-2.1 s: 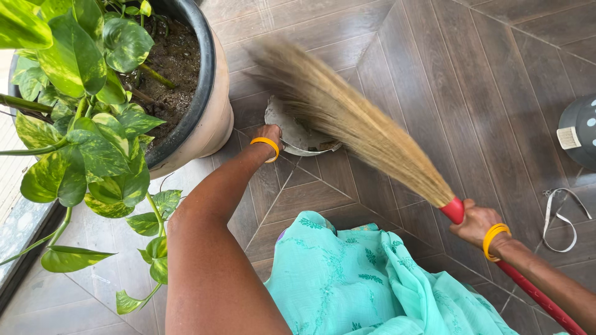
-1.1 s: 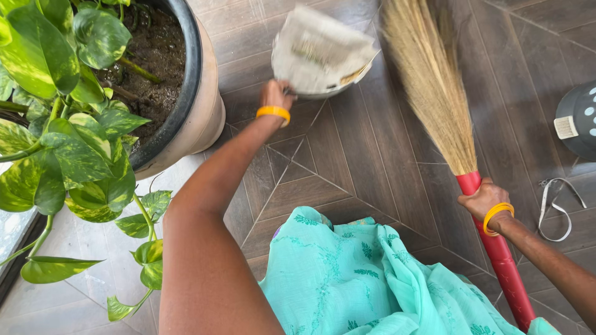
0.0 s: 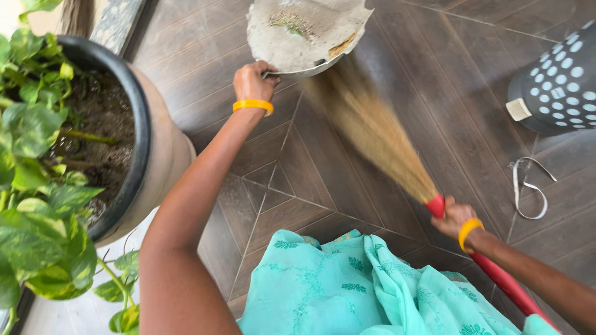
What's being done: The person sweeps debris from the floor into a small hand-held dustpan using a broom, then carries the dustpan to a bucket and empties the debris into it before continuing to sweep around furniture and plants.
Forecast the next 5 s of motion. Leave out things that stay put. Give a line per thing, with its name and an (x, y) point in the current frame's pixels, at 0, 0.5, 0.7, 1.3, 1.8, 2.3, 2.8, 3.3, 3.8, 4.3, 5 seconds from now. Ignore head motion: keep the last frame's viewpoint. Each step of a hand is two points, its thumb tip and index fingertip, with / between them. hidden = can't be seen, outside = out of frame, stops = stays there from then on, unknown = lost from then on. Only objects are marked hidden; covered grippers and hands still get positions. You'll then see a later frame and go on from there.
grass broom with red handle: (427, 195) (428, 161) (434, 160) (405, 176) (437, 110) (463, 129) (420, 199) (440, 159) (452, 168) (455, 166) (427, 150)
broken gray dustpan: (305, 33) (282, 37) (279, 54) (296, 121) (294, 112) (292, 103) (277, 110) (275, 121) (269, 127) (261, 136) (258, 139)
left hand: (278, 80)/(274, 72) (260, 88)/(254, 81) (258, 104)/(253, 98) (273, 156)/(271, 149) (282, 150)/(279, 143) (281, 138)/(278, 131) (257, 144)/(256, 136) (255, 156)/(255, 149) (250, 161)/(248, 152) (244, 169)/(239, 161) (244, 174)/(236, 168)
right hand: (434, 218)/(448, 205) (439, 184)/(451, 170) (438, 188)/(451, 181) (402, 201)/(413, 200) (440, 136)/(454, 129) (477, 150)/(493, 136) (424, 225)/(437, 216) (445, 186)/(463, 172) (463, 191)/(479, 177) (465, 189)/(484, 172) (438, 173)/(452, 158)

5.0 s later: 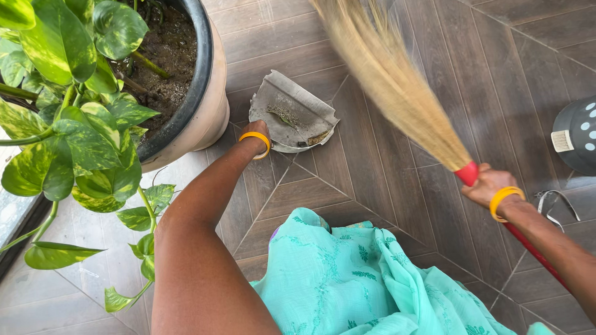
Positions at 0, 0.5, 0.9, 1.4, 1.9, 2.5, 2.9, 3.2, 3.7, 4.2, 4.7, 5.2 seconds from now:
grass broom with red handle: (459, 161) (456, 158) (445, 171) (451, 167) (399, 193) (494, 151) (484, 120) (477, 148) (475, 165) (471, 182) (477, 185) (476, 176)
broken gray dustpan: (292, 113) (284, 124) (291, 119) (333, 31) (359, 21) (338, 56) (337, 67) (327, 74) (320, 87) (318, 98) (317, 107) (347, 117)
left hand: (271, 144)/(265, 137) (266, 160)/(260, 153) (270, 146)/(268, 141) (306, 73)/(304, 65) (326, 61)/(324, 54) (309, 94)/(308, 85) (312, 100)/(311, 94) (311, 101)/(310, 94) (297, 116)/(296, 108) (291, 130)/(291, 123) (287, 136)/(288, 130) (334, 161)/(333, 144)
right hand: (465, 185)/(483, 174) (464, 182)/(480, 170) (453, 193)/(467, 180) (450, 193)/(469, 184) (404, 214)/(417, 202) (469, 174)/(489, 176) (480, 148)/(500, 140) (483, 175)/(500, 164) (483, 191)/(498, 181) (472, 208)/(491, 196) (475, 210)/(497, 202) (468, 203)/(487, 197)

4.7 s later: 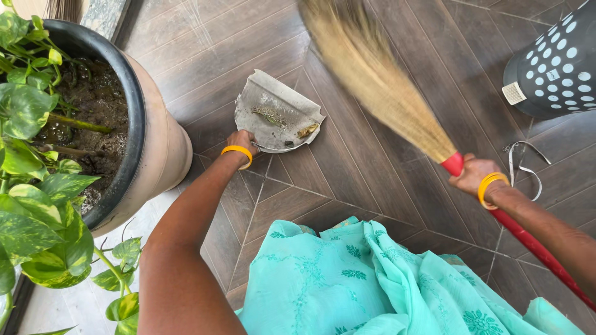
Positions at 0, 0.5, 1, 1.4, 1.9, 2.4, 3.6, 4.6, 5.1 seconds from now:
broken gray dustpan: (277, 114) (308, 117) (314, 121) (310, 123) (349, 69) (430, 19) outside outside outside
left hand: (256, 149)/(255, 143) (306, 163)/(302, 146) (285, 128)/(276, 127) (279, 140)/(270, 140) (323, 100)/(323, 99) (389, 50)/(387, 48) (555, 57)/(563, 38) (486, 73)/(495, 55) (383, 114)/(382, 104)
right hand: (451, 177)/(469, 164) (444, 171)/(461, 160) (330, 151)/(339, 162) (329, 152)/(328, 152) (372, 113)/(367, 114) (491, 87)/(518, 58) outside outside (449, 149)/(461, 136)

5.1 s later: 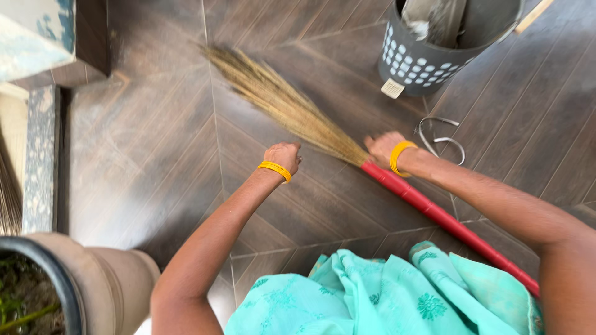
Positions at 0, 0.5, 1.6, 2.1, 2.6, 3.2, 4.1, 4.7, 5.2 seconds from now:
grass broom with red handle: (360, 160) (360, 160) (343, 152) (359, 151) (293, 123) (237, 46) (144, 61) (137, 9) outside
curled white plastic strap: (441, 140) (441, 140) (281, 142) (247, 132) (253, 131) (252, 162) (298, 186) (324, 264) (333, 267)
left hand: (299, 160)/(295, 151) (307, 189)/(305, 173) (269, 136)/(274, 141) (241, 134)/(240, 130) (245, 133)/(245, 132) (237, 160)/(237, 161) (263, 183)/(267, 183) (288, 268)/(300, 269) unknown
right hand: (368, 160)/(373, 144) (386, 162)/(402, 167) (331, 163)/(331, 143) (374, 179)/(386, 169) (342, 198)/(346, 199) (293, 133)/(297, 131) (233, 155)/(239, 156) (275, 222)/(283, 216) unknown

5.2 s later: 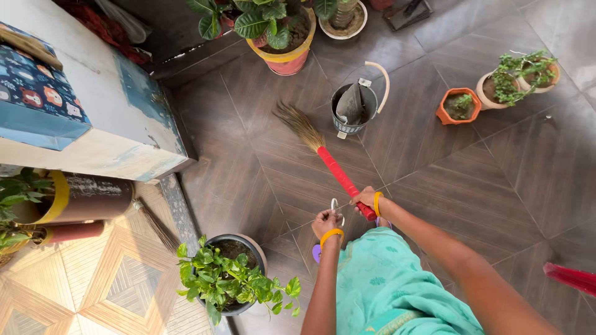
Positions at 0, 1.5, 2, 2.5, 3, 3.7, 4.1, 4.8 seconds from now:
grass broom with red handle: (319, 146) (343, 116) (338, 112) (428, 139) (566, 245) outside outside outside
curled white plastic strap: (336, 212) (340, 97) (360, 120) (360, 120) (360, 120) hidden hidden hidden
left hand: (333, 207)/(333, 209) (372, 85)/(367, 66) (366, 135)/(369, 125) (447, 195)/(454, 170) (514, 279)/(520, 275) (523, 298)/(527, 302) outside outside
right hand: (348, 202)/(349, 202) (401, 160)/(398, 157) (412, 154)/(409, 149) (512, 199)/(505, 191) (534, 331)/(535, 328) outside outside outside

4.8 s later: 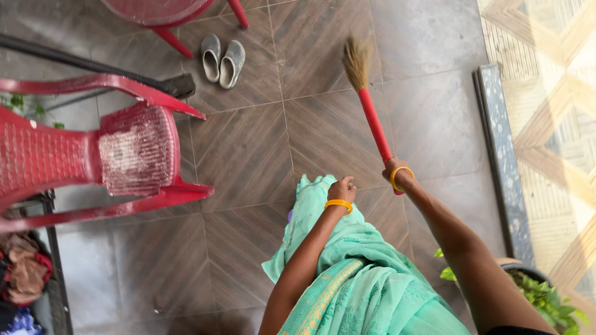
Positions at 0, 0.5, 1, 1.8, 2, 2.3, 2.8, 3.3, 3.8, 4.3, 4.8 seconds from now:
grass broom with red handle: (361, 87) (357, 162) (393, 102) (395, 60) (346, 27) (283, 18) outside outside outside outside outside
left hand: (354, 186)/(351, 177) (348, 204)/(348, 195) (339, 177)/(339, 171) (360, 125)/(361, 119) (337, 101)/(338, 95) (296, 76)/(297, 70) (311, 40)/(312, 33) outside (278, 4)/outside (284, 4)/(278, 1) (310, 18)/(299, 18)
right hand: (388, 171)/(391, 166) (395, 231)/(400, 227) (400, 174)/(404, 173) (391, 137)/(395, 140) (354, 111)/(358, 112) (312, 86)/(316, 83) (342, 33)/(349, 36) outside (307, 1)/(311, 1) outside outside

